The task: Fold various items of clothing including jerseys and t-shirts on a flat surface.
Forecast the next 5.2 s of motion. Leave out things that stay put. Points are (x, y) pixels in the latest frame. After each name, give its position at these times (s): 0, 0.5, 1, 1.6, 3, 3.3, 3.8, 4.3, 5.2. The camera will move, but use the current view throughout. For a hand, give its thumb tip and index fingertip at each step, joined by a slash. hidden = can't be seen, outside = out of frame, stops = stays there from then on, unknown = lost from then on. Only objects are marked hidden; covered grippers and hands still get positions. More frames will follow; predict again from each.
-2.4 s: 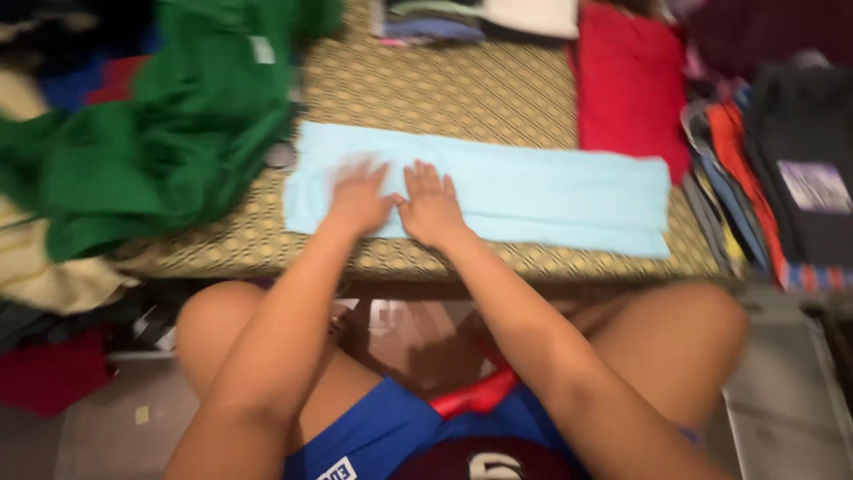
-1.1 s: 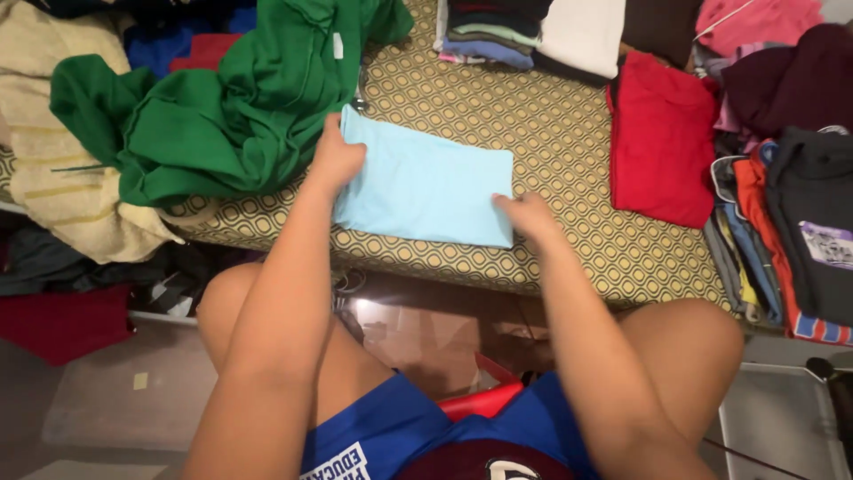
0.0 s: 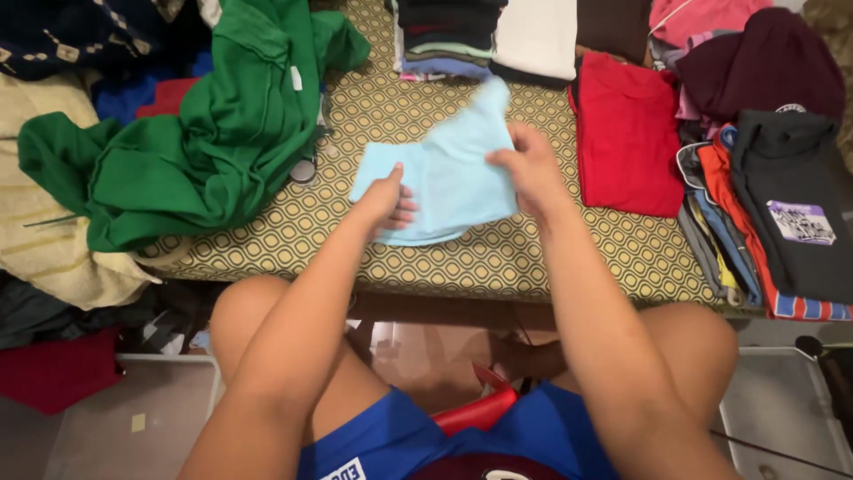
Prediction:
light blue t-shirt: (446, 180) (453, 189) (460, 204) (556, 230) (656, 88) (647, 130) stops
navy shirt with patterned front: (83, 35) (83, 35) (83, 35) (83, 35) (83, 35) (83, 35) (83, 35) (83, 35) outside
left hand: (400, 162)/(407, 188) (398, 127)/(428, 132) (424, 169)/(423, 170) (493, 196)/(512, 200) (575, 161)/(580, 162) (543, 148)/(542, 145) (301, 136)/(297, 124) (217, 158)/(223, 148) (197, 129)/(136, 121)
right hand: (488, 162)/(489, 149) (497, 272)/(493, 247) (482, 262)/(472, 274) (588, 242)/(572, 210) (676, 141)/(674, 149) (594, 153)/(595, 155) (544, 192)/(542, 184) (242, 131)/(247, 118) outside

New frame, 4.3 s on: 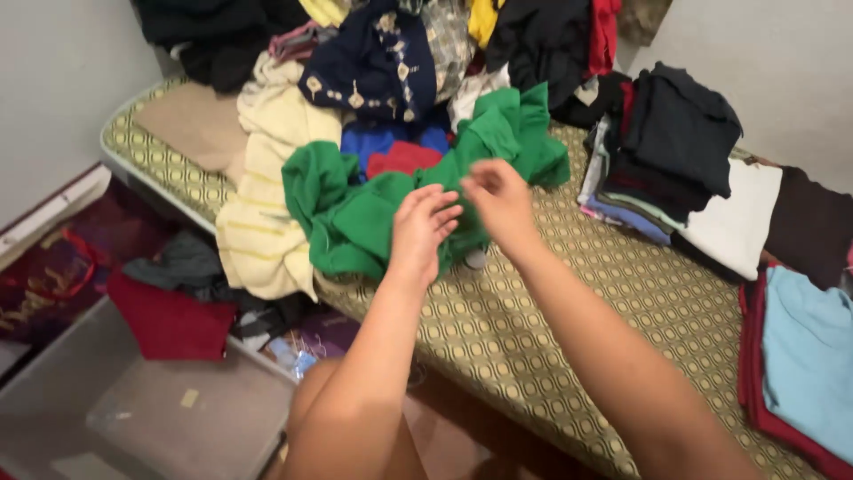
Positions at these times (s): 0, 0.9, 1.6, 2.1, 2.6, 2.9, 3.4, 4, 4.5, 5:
navy shirt with patterned front: (384, 60) (586, 110) (651, 399) (664, 398) (619, 342) (636, 350) (626, 346) (654, 355) (628, 359) (671, 386)
left hand: (442, 201)/(446, 194) (453, 179)/(418, 157) (568, 351)/(598, 327) (580, 266)/(582, 265) (519, 325)/(533, 286) (502, 246)/(512, 233) (582, 415)/(590, 378) (671, 465)/(728, 422) (560, 329)/(575, 302) (626, 407)/(637, 384)
right hand: (467, 188)/(475, 181) (748, 158)/(735, 141) (728, 431)/(770, 420) (827, 463)/(838, 463) (660, 416)/(694, 391) (745, 402)/(776, 399) (686, 437)/(708, 434) outside/(708, 479) (807, 453)/(801, 458) unknown

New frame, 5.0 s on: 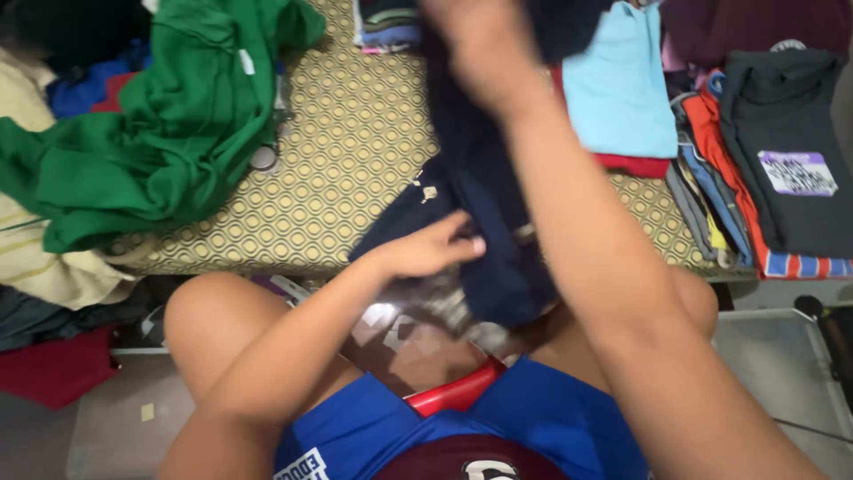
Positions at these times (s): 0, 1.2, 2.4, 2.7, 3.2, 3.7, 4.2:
navy shirt with patterned front: (480, 187) (439, 149) (436, 129) (385, 188) (419, 123) (432, 140) (409, 129)
left hand: (461, 227)/(465, 202) (289, 135)/(269, 91) (185, 80)/(207, 58) (211, 70)/(223, 55) (212, 65)/(190, 35) (248, 34)/outside (384, 275)/(366, 206)

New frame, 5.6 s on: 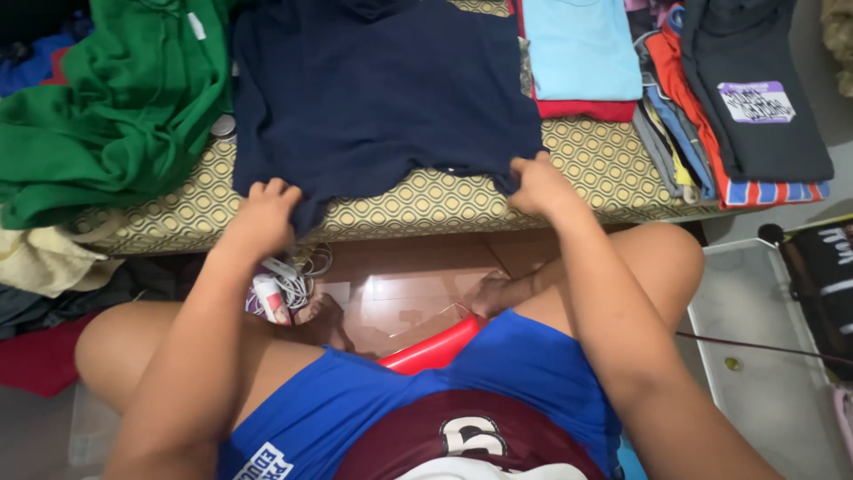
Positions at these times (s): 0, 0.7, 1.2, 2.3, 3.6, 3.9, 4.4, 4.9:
navy shirt with patterned front: (386, 100) (382, 121) (391, 150) (396, 117) (408, 133) (410, 150) (392, 134) (396, 129)
left hand: (282, 226)/(295, 193) (240, 225)/(266, 201) (214, 268)/(242, 258) (262, 162)/(229, 159) (286, 150)/(268, 120) (280, 144)/(275, 127) (244, 151)/(249, 142) (264, 139)/(251, 120)
right hand: (517, 202)/(519, 168) (523, 183)/(527, 173) (572, 228)/(572, 219) (528, 160)/(548, 149) (342, 142)/(348, 118) (346, 121)/(347, 107) (352, 196)/(339, 183) (337, 167)/(343, 151)

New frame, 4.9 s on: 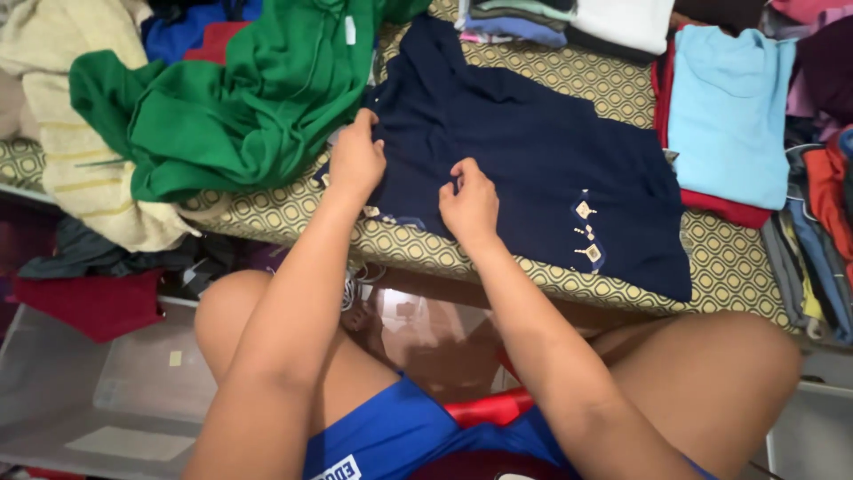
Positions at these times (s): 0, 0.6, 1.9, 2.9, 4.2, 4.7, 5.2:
navy shirt with patterned front: (513, 163) (514, 151) (505, 187) (519, 189) (514, 166) (522, 177) (524, 181)
left hand: (381, 143)/(374, 123) (422, 105)/(418, 95) (364, 219)/(375, 190) (434, 123)/(428, 104) (405, 180)/(412, 145) (416, 201)/(421, 172) (410, 208)/(423, 191)
right hand: (445, 186)/(455, 172) (613, 114)/(615, 96) (653, 237)/(649, 207) (653, 168)/(661, 144) (634, 213)/(640, 192) (441, 211)/(454, 172) (460, 218)/(459, 211)

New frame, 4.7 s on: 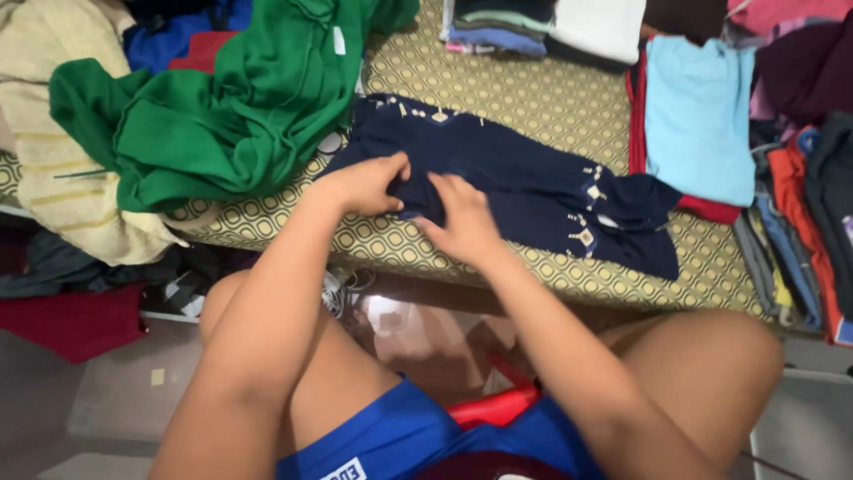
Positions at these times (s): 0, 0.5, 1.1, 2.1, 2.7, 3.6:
navy shirt with patterned front: (504, 184) (505, 188) (480, 174) (440, 131) (477, 192) (584, 170)
left hand: (399, 208)/(403, 179) (393, 216)/(406, 199) (419, 147)/(411, 124) (380, 109)/(425, 153) (452, 130)/(453, 135) (537, 130)/(553, 134)
right hand: (425, 219)/(437, 180) (444, 225)/(442, 218) (608, 202)/(632, 197) (475, 160)/(467, 135) (502, 290)/(519, 273) (641, 178)/(631, 133)

